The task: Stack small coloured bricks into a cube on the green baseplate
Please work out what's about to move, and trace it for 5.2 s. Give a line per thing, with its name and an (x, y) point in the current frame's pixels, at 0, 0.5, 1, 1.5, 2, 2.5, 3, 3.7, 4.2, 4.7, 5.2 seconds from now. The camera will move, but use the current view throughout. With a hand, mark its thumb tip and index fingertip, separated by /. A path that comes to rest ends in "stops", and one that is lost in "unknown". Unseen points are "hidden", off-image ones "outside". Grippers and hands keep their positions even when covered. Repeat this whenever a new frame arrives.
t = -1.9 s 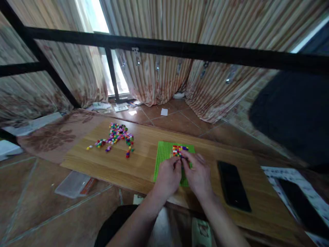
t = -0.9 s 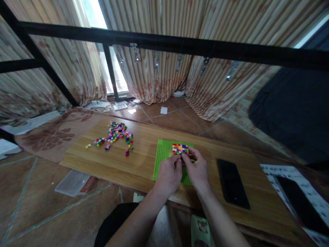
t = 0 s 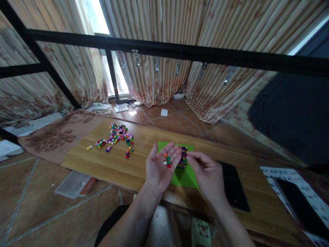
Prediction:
small red brick: (169, 166) (171, 166) (181, 156) (182, 158) (181, 160) (182, 161) (181, 159) hidden hidden hidden hidden
small green brick: (168, 163) (171, 162) hidden hidden hidden hidden hidden (168, 163) (172, 163) (188, 156) (179, 157)
small white brick: (165, 163) (167, 167) (170, 175) hidden hidden hidden hidden (165, 166) (169, 167) (161, 167) hidden
small green brick: (169, 158) (171, 159) hidden hidden hidden hidden hidden (166, 160) (170, 158) (161, 161) hidden
left hand: (157, 144)/(172, 144) (158, 143)/(176, 144) (182, 156)/(182, 164) (185, 158)/(180, 166) (178, 158)/(180, 165) (180, 161)/(183, 170) (180, 161)/(184, 169) (160, 144)/(172, 147) (157, 143)/(175, 144) (162, 147)/(169, 149) (177, 157)/(179, 163)
right hand: (189, 157)/(186, 155) (172, 168)/(170, 170) (186, 159)/(182, 158) (184, 161)/(180, 158) (184, 161)/(182, 160) (185, 161)/(185, 157) (183, 158)/(185, 152) (197, 153)/(195, 149) (174, 166)/(171, 163) (191, 156)/(189, 156) (182, 159)/(178, 158)

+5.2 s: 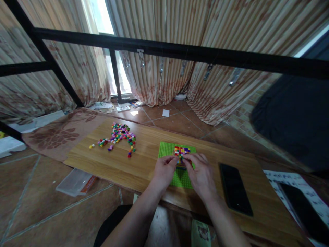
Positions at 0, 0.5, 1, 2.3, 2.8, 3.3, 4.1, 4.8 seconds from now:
small white brick: hidden hidden hidden (169, 166) (172, 166) (189, 158) (181, 160) hidden
left hand: (180, 158)/(181, 164) (180, 160)/(183, 168) (180, 160)/(185, 168) (158, 143)/(175, 145) (159, 142)/(176, 144) (179, 158)/(179, 162) (180, 161)/(185, 167) (180, 161)/(185, 166)
right hand: (185, 160)/(181, 159) (184, 161)/(179, 159) (186, 157)/(189, 151) (182, 163)/(178, 161) (173, 167)/(169, 167) (191, 158)/(187, 155) (184, 161)/(178, 160) (185, 157)/(186, 154)

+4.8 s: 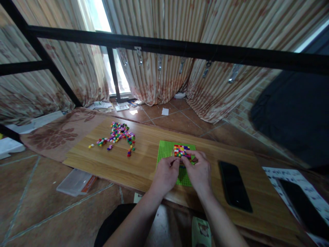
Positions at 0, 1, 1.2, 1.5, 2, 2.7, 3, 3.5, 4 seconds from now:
small green brick: hidden (171, 158) (173, 160) (180, 155) (178, 156) (178, 156) hidden hidden hidden
left hand: (180, 159)/(185, 164) (159, 143)/(177, 145) (161, 143)/(179, 145) (167, 145)/(177, 148) (178, 156)/(179, 162) (179, 158)/(183, 162) (178, 158)/(184, 163) (177, 157)/(180, 162) (160, 143)/(176, 145)
right hand: (185, 156)/(186, 152) (176, 161)/(173, 158) (174, 162)/(172, 159) (182, 158)/(179, 157) (181, 158)/(180, 156) (184, 156)/(183, 152) (183, 155)/(183, 150) (182, 154)/(183, 149) (180, 160)/(176, 157)

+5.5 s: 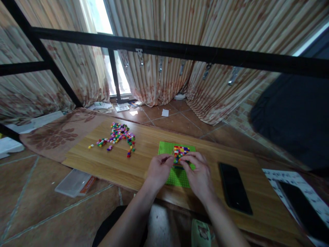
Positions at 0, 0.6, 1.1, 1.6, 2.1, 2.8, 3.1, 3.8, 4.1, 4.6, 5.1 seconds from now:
small red brick: (129, 156) (129, 156) (129, 156) (129, 156) (129, 156) hidden hidden (184, 169) (161, 162) hidden hidden
small purple brick: (129, 153) (129, 153) (129, 153) (129, 153) hidden hidden hidden (184, 166) (163, 157) hidden hidden
small orange brick: (130, 151) (130, 151) (130, 151) (130, 151) hidden hidden hidden (187, 162) (191, 157) (174, 156) (176, 157)
left hand: (175, 158)/(177, 162) (177, 163)/(183, 165) (176, 162)/(182, 163) (156, 155)/(160, 159) (127, 159)/(124, 156) (130, 153)/(133, 151) unknown
right hand: (182, 160)/(180, 161) (185, 158)/(185, 155) (181, 158)/(188, 148) (180, 158)/(188, 149) (204, 155)/(208, 148) (205, 158)/(209, 149) (199, 160)/(198, 153) (190, 164)/(186, 162) (191, 159)/(189, 158) (179, 159)/(174, 156) (182, 158)/(178, 153)

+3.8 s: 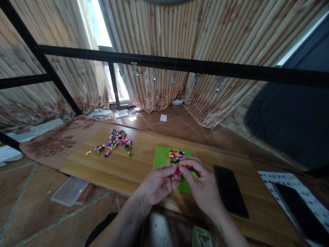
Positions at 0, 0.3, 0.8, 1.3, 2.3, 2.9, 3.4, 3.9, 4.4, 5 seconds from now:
small red brick: (177, 172) (157, 166) hidden hidden hidden (160, 167) (158, 167) hidden hidden hidden
small purple brick: (178, 169) (158, 162) hidden hidden hidden (165, 164) (170, 160) (169, 160) (170, 161) hidden
small orange brick: (180, 165) (184, 161) (169, 160) (171, 161) hidden hidden hidden hidden hidden hidden
left hand: (177, 168)/(180, 167) (160, 158)/(164, 159) (168, 162)/(171, 164) (170, 164)/(176, 165) (169, 162)/(174, 166) (157, 152)/(169, 157) (158, 153)/(167, 158) (166, 164)/(171, 163) (168, 167)/(173, 163) (170, 168)/(175, 165)
right hand: (183, 167)/(179, 166) (185, 163)/(183, 162) (175, 163)/(169, 160) (177, 162)/(173, 157) (180, 157)/(184, 151) (176, 162)/(172, 159) (172, 163)/(169, 162) (172, 163)/(167, 161) (174, 162)/(171, 157) (173, 158)/(177, 151)

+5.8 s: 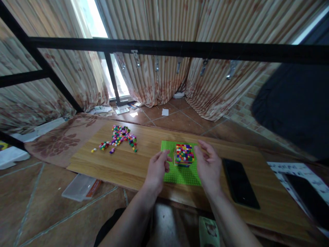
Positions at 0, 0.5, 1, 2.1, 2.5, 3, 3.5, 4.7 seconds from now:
small red brick: hidden (170, 162) (173, 162) (181, 159) (179, 159) (179, 158) hidden hidden
left hand: (168, 151)/(172, 153) (159, 144)/(176, 148) (162, 145)/(180, 148) (171, 161)/(177, 159) (177, 166)/(183, 161) (178, 167)/(184, 161) (179, 166)/(185, 162) (136, 154)/(135, 151)
right hand: (195, 148)/(196, 143) (171, 164)/(168, 160) (174, 163)/(172, 162) (183, 160)/(182, 160) (181, 159)/(181, 160) (183, 159)/(180, 159) (184, 162)/(179, 160) (198, 156)/(193, 154)

